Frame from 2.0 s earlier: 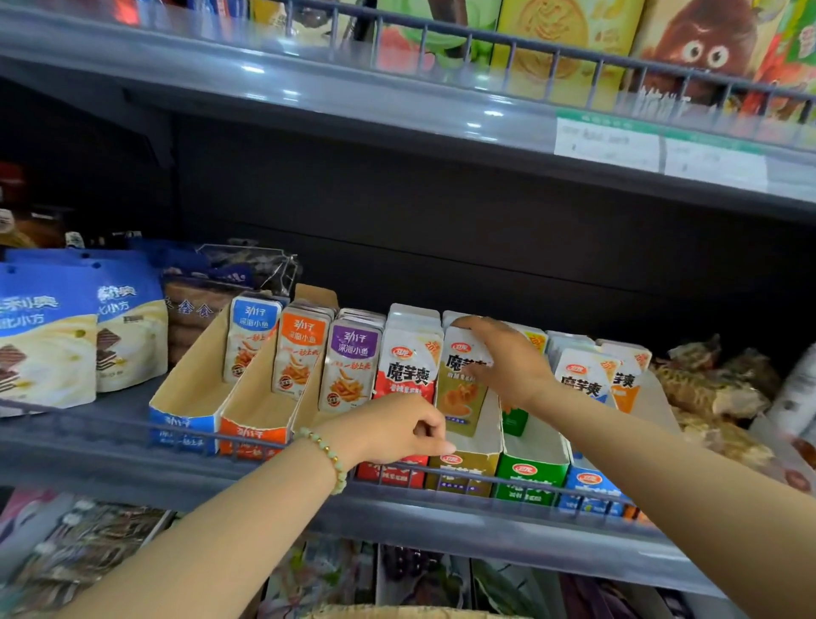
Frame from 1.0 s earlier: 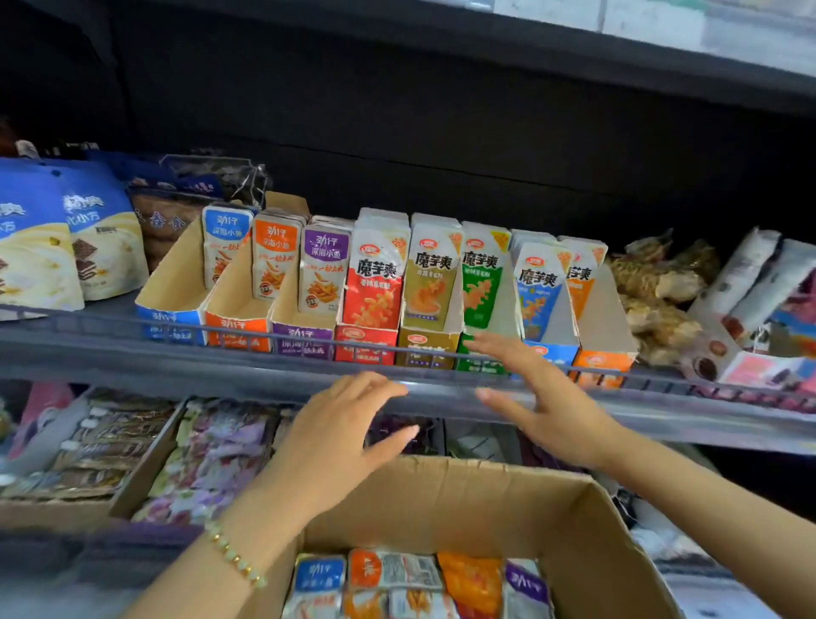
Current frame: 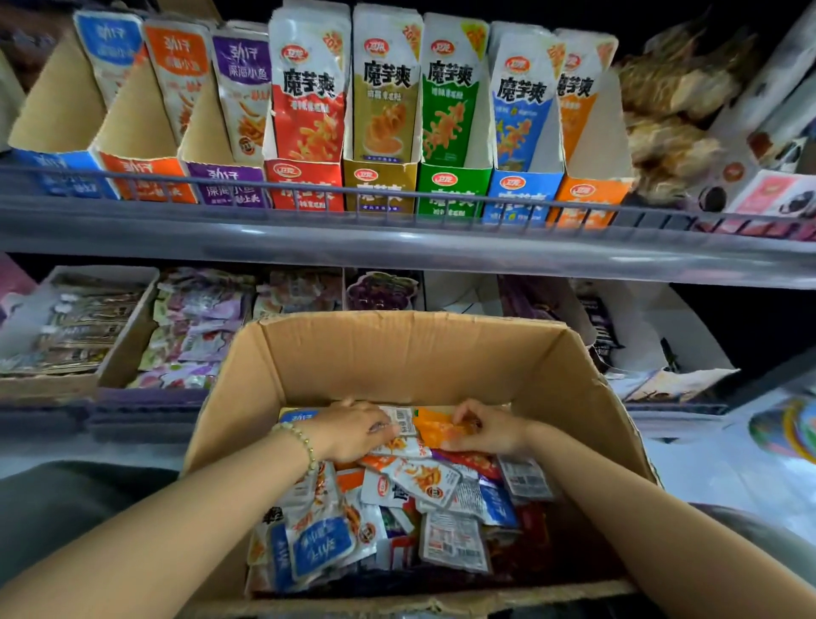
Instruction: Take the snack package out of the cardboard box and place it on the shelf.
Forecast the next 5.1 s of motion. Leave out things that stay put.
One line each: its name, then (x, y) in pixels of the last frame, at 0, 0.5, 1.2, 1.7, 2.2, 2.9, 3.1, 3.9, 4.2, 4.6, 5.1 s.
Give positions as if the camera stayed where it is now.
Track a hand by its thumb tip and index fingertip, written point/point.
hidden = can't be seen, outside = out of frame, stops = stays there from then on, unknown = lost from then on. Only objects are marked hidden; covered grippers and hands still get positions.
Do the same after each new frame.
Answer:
orange konjac snack packets: (437, 429) (459, 459) (430, 409) (364, 369) (351, 341) (316, 334) (315, 338) (314, 309) (338, 327) (391, 356) (430, 344)
red konjac snack packet: (469, 463) (469, 463) (469, 463) (472, 436) (466, 456) (479, 401) (463, 409) (389, 496) stops
left hand: (400, 427)/(394, 418) (428, 458)/(423, 420) (403, 392)/(395, 386) (368, 383)/(367, 375) (352, 353)/(354, 345) (329, 367)/(354, 331) (335, 365)/(354, 331) (348, 318)/(347, 293) (348, 308)/(377, 317) (423, 375)/(427, 348) (441, 362)/(414, 280)
right hand: (443, 444)/(453, 426) (454, 467)/(452, 430) (446, 407)/(456, 406) (452, 393)/(459, 414) (456, 461)/(465, 449) (464, 379)/(452, 368) (455, 378)/(441, 365) (432, 354)/(419, 339) (477, 301)/(464, 312) (427, 320)/(417, 303) (439, 322)/(422, 313)

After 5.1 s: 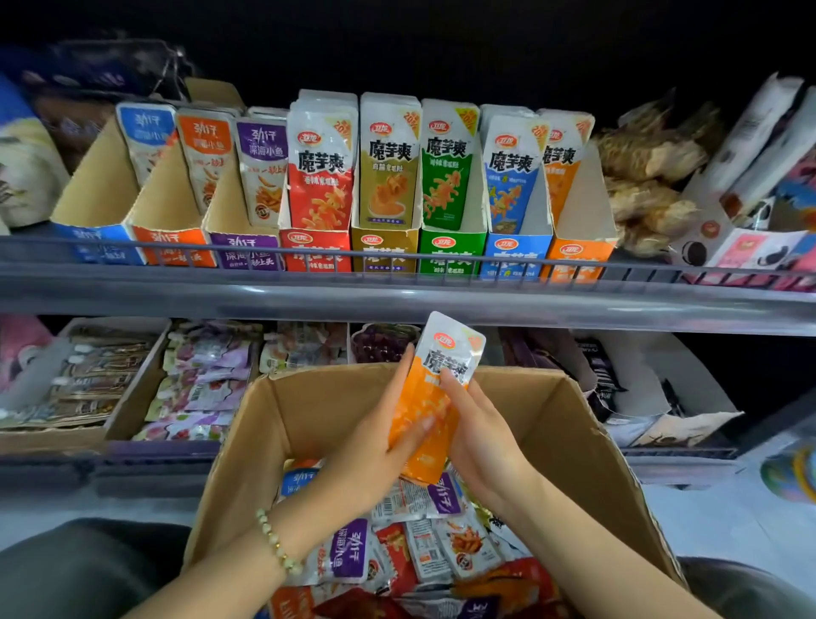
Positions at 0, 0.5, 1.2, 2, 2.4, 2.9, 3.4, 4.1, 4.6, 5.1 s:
orange konjac snack packets: (433, 397) (477, 363) (615, 203) (552, 203) (545, 187) (563, 173) (564, 160) stops
purple and white fish snack packets: (418, 500) (418, 500) (418, 500) (418, 500) (418, 500) (418, 500) (418, 500) (423, 505) (423, 498) (369, 469)
left hand: (444, 416)/(417, 336) (480, 395)/(473, 375) (596, 196)/(595, 187) (583, 232)/(558, 242) (579, 234)/(555, 242) (560, 226)/(554, 205) (416, 438)/(412, 426) (413, 517)/(405, 477) (413, 494)/(410, 484) (354, 475)/(355, 474)
right hand: (441, 374)/(425, 364) (496, 338)/(517, 304) (699, 159)/(672, 153) (568, 166)/(559, 124) (557, 158)/(548, 106) (585, 144)/(582, 95) (494, 449)/(486, 414) (437, 497)/(437, 492) (428, 502)/(428, 485) (464, 610)/(461, 600)

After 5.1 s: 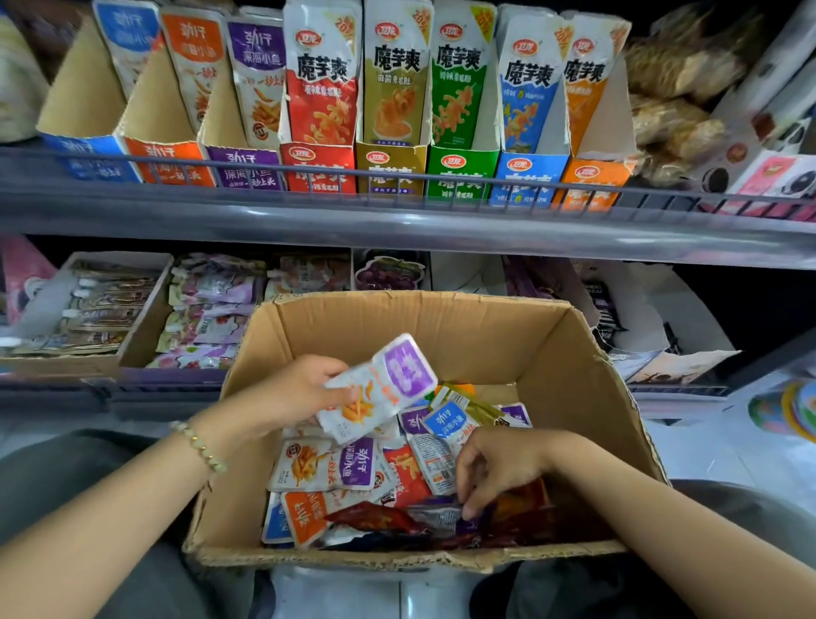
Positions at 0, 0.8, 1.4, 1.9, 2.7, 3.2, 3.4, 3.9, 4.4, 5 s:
purple and white fish snack packets: (376, 388) (380, 355) (311, 322) (207, 293) (292, 319) (274, 286) (277, 293) (226, 146) (231, 28) (235, 85)
purple and white fish snack packet: (324, 465) (324, 465) (324, 465) (310, 400) (215, 305) (197, 274) (191, 280) (105, 100) (177, 2) (197, 70)
left hand: (361, 394)/(362, 395) (398, 362)/(401, 341) (336, 333)/(353, 309) (202, 267)/(248, 264) (308, 333)/(325, 310) (277, 301)/(283, 278) (271, 306)/(284, 283) (171, 131)/(205, 149) (179, 99)/(198, 80) (223, 137)/(216, 99)
right hand: (462, 512)/(460, 505) (417, 357)/(413, 346) (394, 361)/(386, 359) (361, 400)/(368, 394) (278, 259)/(288, 254) (262, 244)/(279, 199) (267, 272)/(273, 221) (251, 137)/(254, 109) (232, 21)/outside (237, 76)/(208, 3)

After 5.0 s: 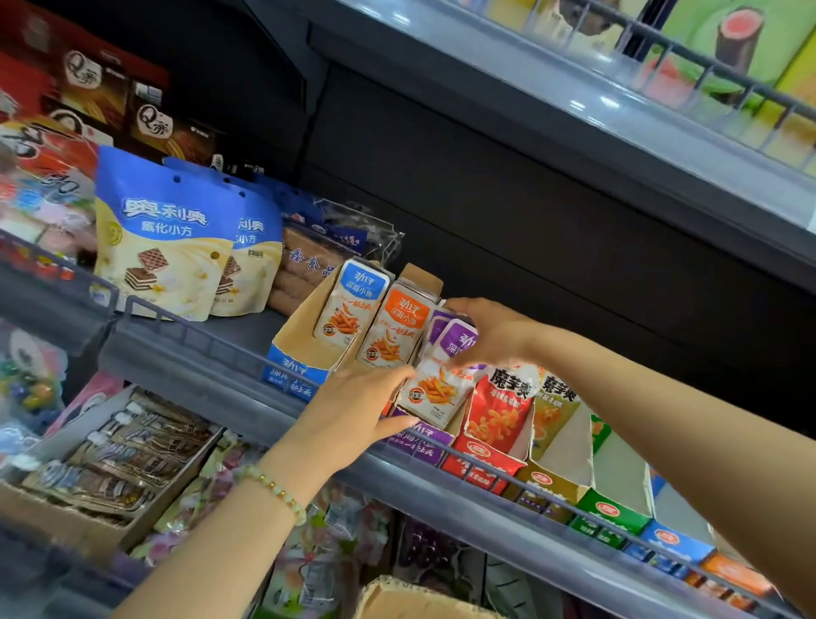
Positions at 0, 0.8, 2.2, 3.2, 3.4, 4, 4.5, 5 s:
left hand: (422, 412)/(423, 374) (423, 414)/(406, 409) outside/(366, 595) outside/(401, 584) outside/(454, 609) (441, 605)/(445, 584) outside outside
right hand: (444, 362)/(439, 303) (431, 359)/(443, 304) outside outside outside outside outside outside

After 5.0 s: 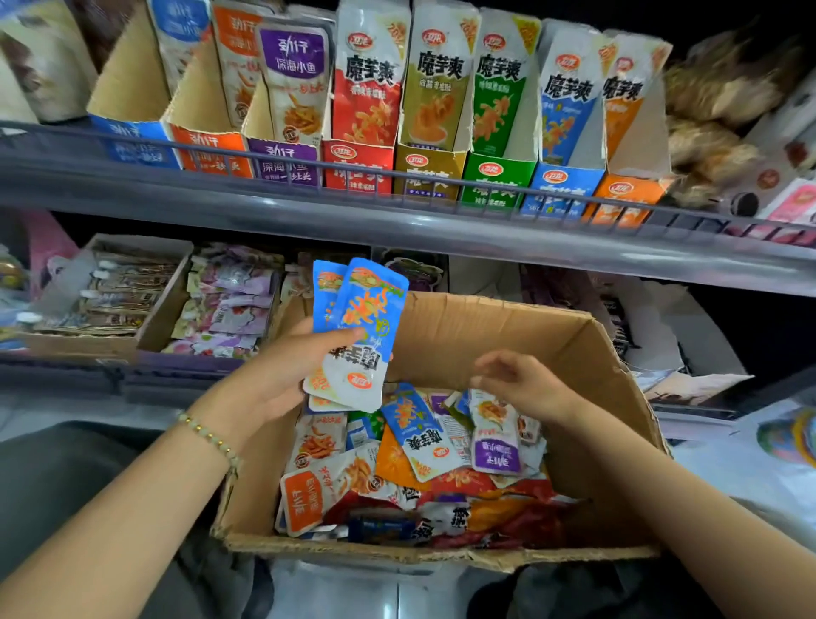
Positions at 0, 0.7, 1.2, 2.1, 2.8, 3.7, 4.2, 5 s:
orange konjac snack packets: (626, 92) (626, 92) (626, 92) (626, 92) (626, 92) (626, 92) (626, 92) (614, 114)
blue konjac snack packets: (357, 336) (346, 329) (397, 305) (526, 232) (669, 54) (567, 113) (568, 98) (568, 98)
blue konjac snack packet: (421, 431) (459, 379) (400, 300) (529, 229) (675, 48) (568, 112) (568, 98) (568, 98)
left hand: (365, 331)/(376, 324) (365, 297)/(379, 303) (398, 277)/(428, 280) (525, 277)/(522, 227) (621, 104)/(600, 73) (570, 162)/(542, 171) (634, 168)/(619, 160) (627, 173)/(612, 177)
right hand: (471, 384)/(470, 370) (463, 368)/(469, 367) (412, 345)/(414, 338) (538, 188)/(520, 182) (683, 62)/outside (572, 104)/(582, 37) (643, 189)/(623, 178) (635, 60)/(631, 35)

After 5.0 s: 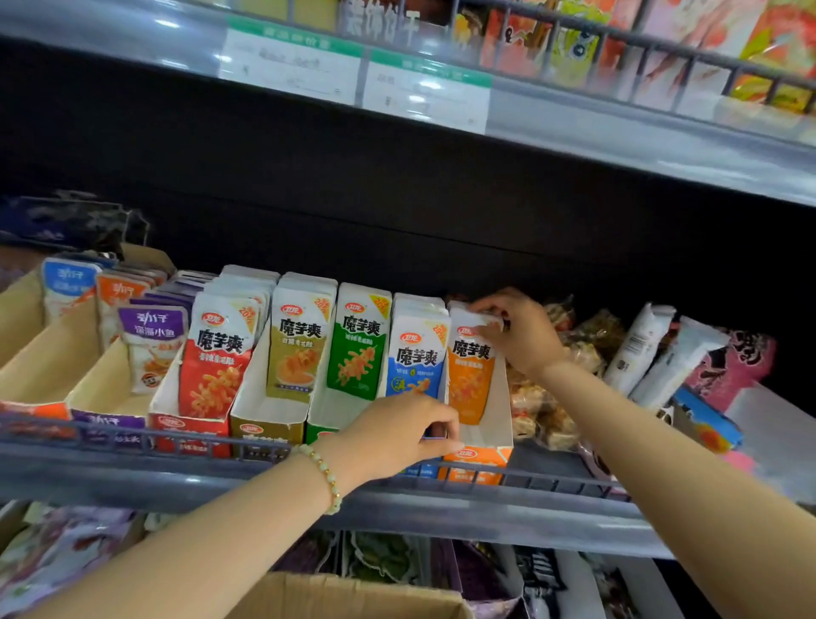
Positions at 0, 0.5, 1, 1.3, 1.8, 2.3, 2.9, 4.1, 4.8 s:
purple and white fish snack packet: outside outside outside outside outside outside outside (516, 617) outside
left hand: (465, 444)/(455, 443) outside/(322, 584) outside outside outside outside outside outside outside
right hand: (477, 326)/(471, 307) (416, 603)/(402, 577) outside outside outside outside outside (523, 589)/(520, 572) (496, 609)/(499, 603)

